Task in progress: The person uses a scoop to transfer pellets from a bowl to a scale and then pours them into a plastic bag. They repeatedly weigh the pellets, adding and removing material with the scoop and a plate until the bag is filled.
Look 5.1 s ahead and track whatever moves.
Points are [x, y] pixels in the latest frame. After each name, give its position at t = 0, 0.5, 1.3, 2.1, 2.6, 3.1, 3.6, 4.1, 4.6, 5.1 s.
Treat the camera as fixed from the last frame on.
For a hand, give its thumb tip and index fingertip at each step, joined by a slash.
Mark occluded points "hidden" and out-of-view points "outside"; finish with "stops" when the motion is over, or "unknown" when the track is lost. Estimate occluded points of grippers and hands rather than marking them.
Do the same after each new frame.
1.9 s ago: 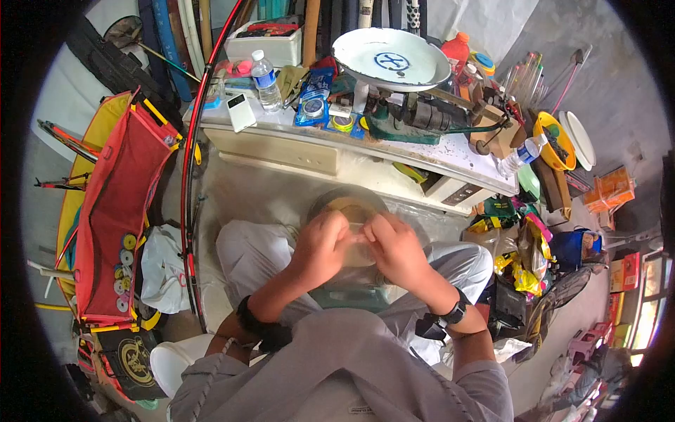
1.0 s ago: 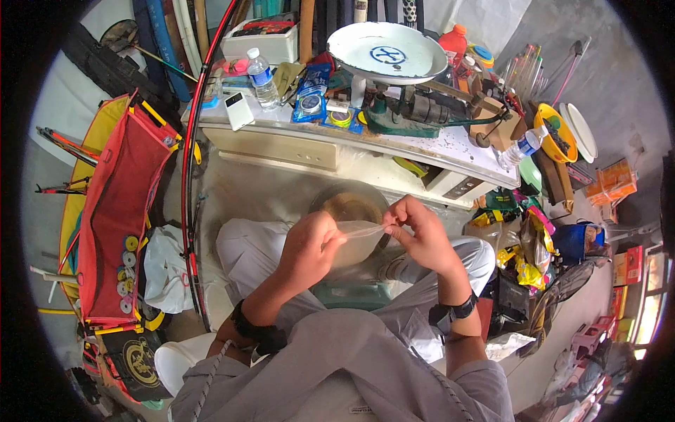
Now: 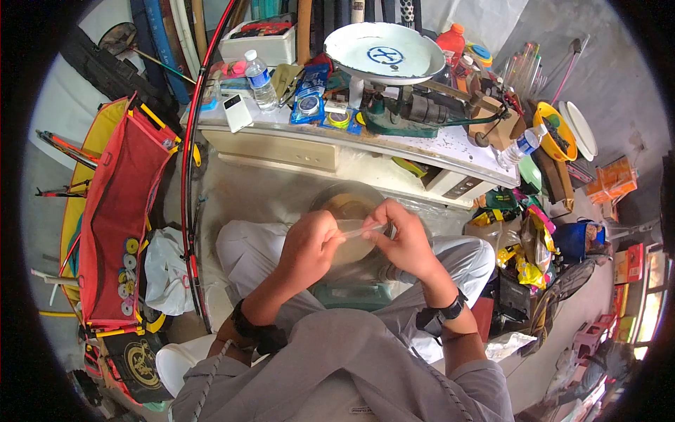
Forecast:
clear plastic bag: [352, 236] [351, 237] [354, 240] [358, 242] [356, 244] [377, 245] [389, 223] [531, 193] [485, 235] [487, 238]
left hand: [340, 234]/[325, 236] [341, 234]/[327, 235] [349, 239]/[331, 235] [342, 238]/[335, 232] [316, 234]/[305, 229] [366, 237]/[361, 233] [376, 209]/[376, 206] [351, 213]/[349, 211] [344, 219]/[342, 217] [363, 216]/[363, 213]
right hand: [369, 233]/[385, 224] [363, 235]/[373, 226] [372, 240]/[377, 233] [376, 241]/[393, 238] [392, 243]/[414, 240] [389, 240]/[412, 242] [399, 223]/[391, 208] [546, 204]/[545, 203] [466, 258]/[471, 256] [481, 250]/[477, 254]

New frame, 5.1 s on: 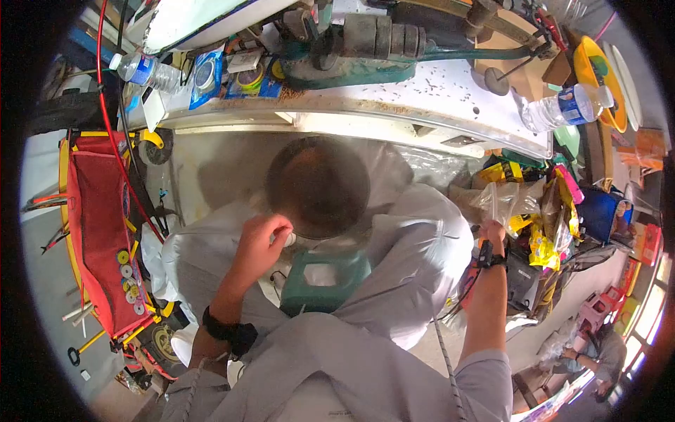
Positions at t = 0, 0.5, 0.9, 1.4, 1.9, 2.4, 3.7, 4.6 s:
clear plastic scoop with handle: hidden hidden [311, 201] [302, 192] [318, 169] [299, 187] [306, 202] [329, 281]
left hand: [288, 232]/[287, 228] [214, 208]/[212, 203] [193, 223]/[191, 221] [190, 225]/[189, 224] [197, 226]/[195, 225] [197, 222]/[195, 222] [199, 222]/[196, 222] [206, 227]/[204, 227]
right hand: [489, 217]/[484, 220] [501, 160]/[498, 156] [332, 217]/[339, 209] [302, 223]/[303, 228] [321, 198]/[331, 185] [310, 211]/[312, 198] [325, 221]/[332, 229] [395, 384]/[388, 369]

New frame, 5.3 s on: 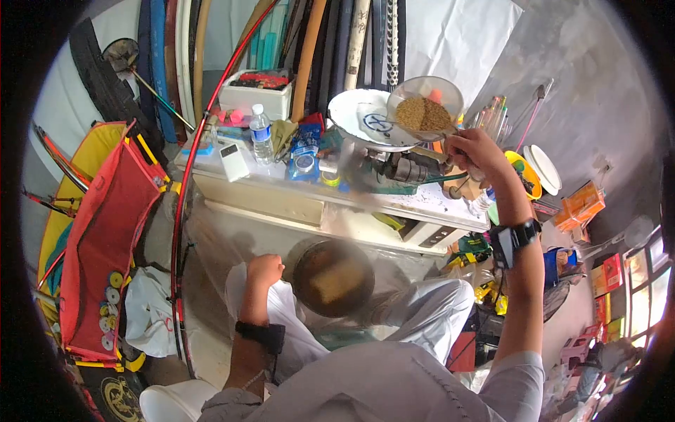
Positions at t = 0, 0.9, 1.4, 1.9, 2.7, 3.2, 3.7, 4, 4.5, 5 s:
clear plastic scoop with handle: [425, 109] [402, 96] [408, 90] [422, 96] [395, 81] [456, 90] [356, 276] [324, 279] [335, 294] [334, 285]
right hand: [449, 140]/[454, 152] [419, 127]/[425, 128] [424, 122]/[428, 116] [438, 129]/[444, 131] [419, 121]/[424, 119] [456, 145]/[455, 145] [378, 295]/[377, 305] [342, 297]/[343, 307] [349, 310]/[351, 318] [344, 301]/[344, 309]

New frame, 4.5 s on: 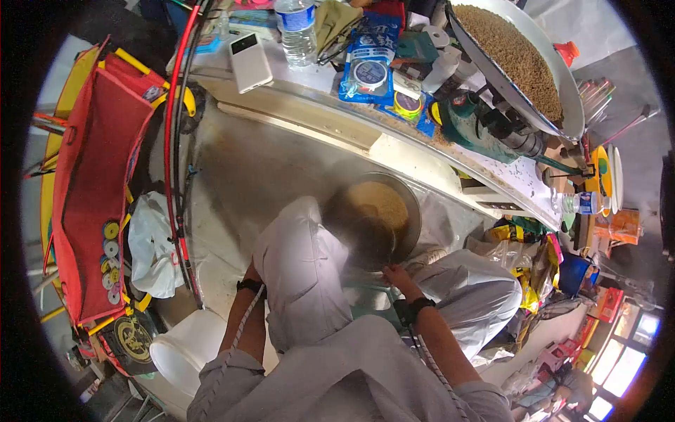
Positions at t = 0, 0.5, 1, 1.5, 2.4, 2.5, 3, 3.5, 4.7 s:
clear plastic scoop with handle: [369, 241] [372, 238] [381, 233] [456, 248] [432, 234] [423, 227] [405, 229] [402, 232] [400, 233]
white enamel plate with blue emblem: [517, 63] [517, 63] [521, 58] [587, 53] [373, 236] [368, 235] [357, 231] [364, 235] [395, 245]
left hand: [272, 263]/[273, 261] [286, 133]/[294, 130] [484, 41]/[482, 46] [554, 82]/[478, 17] [336, 282]/[338, 267] [334, 279]/[335, 263] [332, 270]/[328, 250] [343, 269]/[329, 243] [382, 278]/[369, 254]
right hand: [382, 266]/[381, 273] [381, 263]/[377, 270] [391, 258]/[384, 268] [461, 288]/[443, 304] [421, 268]/[414, 275] [408, 267]/[407, 270] [396, 265]/[395, 269] stops

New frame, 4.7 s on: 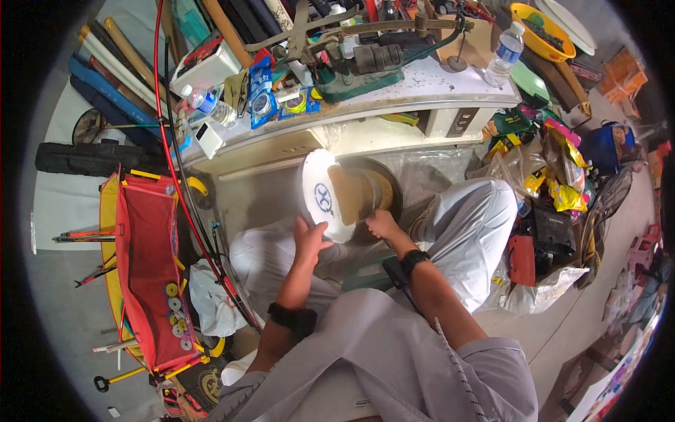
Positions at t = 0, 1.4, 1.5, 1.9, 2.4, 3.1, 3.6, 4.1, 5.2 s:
clear plastic scoop with handle: [359, 193] [355, 195] [358, 197] [357, 198] [353, 200] [348, 199] [354, 204] [341, 188] [382, 157]
white enamel plate with blue emblem: [328, 196] [261, 127] [265, 55] [294, 19] [296, 25] stops
small open clear plastic bag: hidden hidden hidden hidden hidden hidden hidden [219, 213] [338, 187]
left hand: [326, 224]/[314, 213] [189, 166]/[204, 157] [192, 108]/[206, 97] [251, 45]/[258, 46] [246, 44]/[270, 57] [279, 261]/[282, 264] [278, 244]/[276, 239] [217, 221]/[210, 212] [351, 191]/[347, 169]
right hand: [368, 220]/[372, 228] [366, 217]/[367, 224] [366, 219]/[367, 227] [371, 225]/[373, 231] [366, 225]/[367, 231] [364, 216]/[368, 226] [367, 224]/[369, 232] [357, 210]/[360, 221] [395, 209]/[401, 209]

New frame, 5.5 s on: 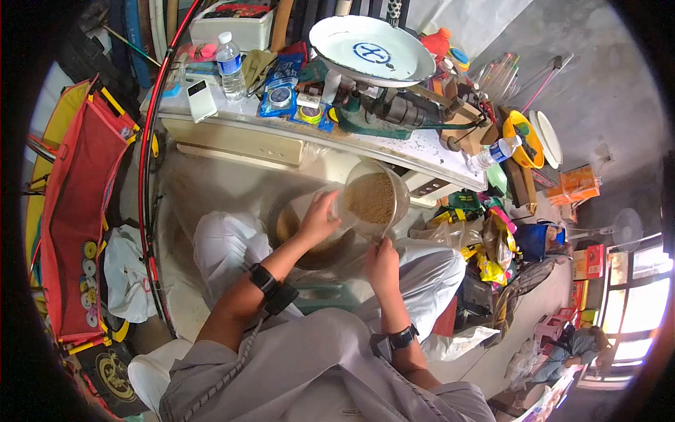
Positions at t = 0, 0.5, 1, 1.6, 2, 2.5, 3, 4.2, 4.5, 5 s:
clear plastic scoop with handle: [374, 197] [366, 198] [362, 200] [360, 199] [355, 199] [338, 201] [365, 190] [337, 238] [346, 234] [328, 227]
small open clear plastic bag: [322, 208] [324, 211] [328, 214] [328, 213] [327, 214] [318, 215] [327, 211] [265, 185] [264, 196] [270, 204]
left hand: [337, 219]/[338, 191] [337, 221]/[338, 190] [337, 223]/[338, 191] [335, 220]/[332, 186] [335, 220]/[329, 184] [339, 214]/[321, 184] [318, 211]/[313, 181] [259, 181]/[263, 177] [264, 182]/[264, 184] [267, 208]/[268, 206]
right hand: [373, 246]/[380, 245] [368, 246]/[373, 246] [364, 248]/[370, 249] [364, 252]/[370, 239] [353, 250]/[369, 234] [342, 254]/[359, 231] [366, 241]/[365, 239] [341, 263]/[339, 269] [348, 261]/[346, 264] [330, 254]/[333, 244]

